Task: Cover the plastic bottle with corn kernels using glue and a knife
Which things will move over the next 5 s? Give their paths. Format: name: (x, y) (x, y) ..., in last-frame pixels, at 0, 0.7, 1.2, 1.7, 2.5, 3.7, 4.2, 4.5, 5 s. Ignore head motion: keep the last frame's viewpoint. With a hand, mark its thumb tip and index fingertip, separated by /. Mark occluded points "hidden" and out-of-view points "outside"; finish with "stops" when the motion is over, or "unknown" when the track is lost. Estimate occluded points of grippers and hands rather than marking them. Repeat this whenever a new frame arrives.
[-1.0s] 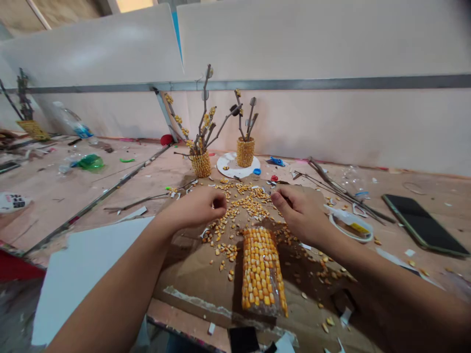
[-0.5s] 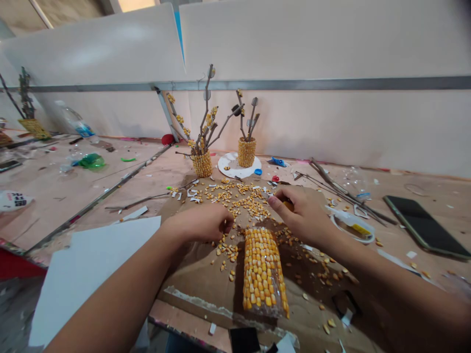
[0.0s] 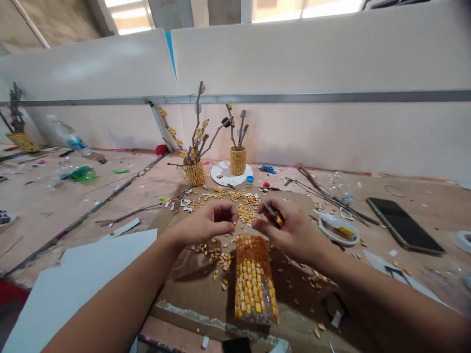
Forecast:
yellow and black utility knife: (274, 215) (264, 234) (258, 231) (275, 202) (286, 243) (286, 210) (292, 212) (303, 203) (304, 205)
yellow corn kernel: (235, 224) (243, 229) (248, 225) (247, 232) hidden hidden hidden hidden hidden
left hand: (236, 232)/(232, 227) (252, 225)/(244, 227) (257, 225)/(243, 229) (252, 232)/(240, 232) (251, 257)/(256, 230) (216, 213)/(217, 217) (227, 223)/(232, 228) (225, 215)/(231, 217) (227, 219)/(230, 224)
right hand: (253, 219)/(260, 219) (256, 229)/(249, 224) (252, 240)/(259, 237) (266, 209)/(276, 221) (274, 257)/(285, 264) (272, 217)/(287, 221) (277, 217)/(291, 220) (285, 212)/(300, 217) (285, 214)/(301, 218)

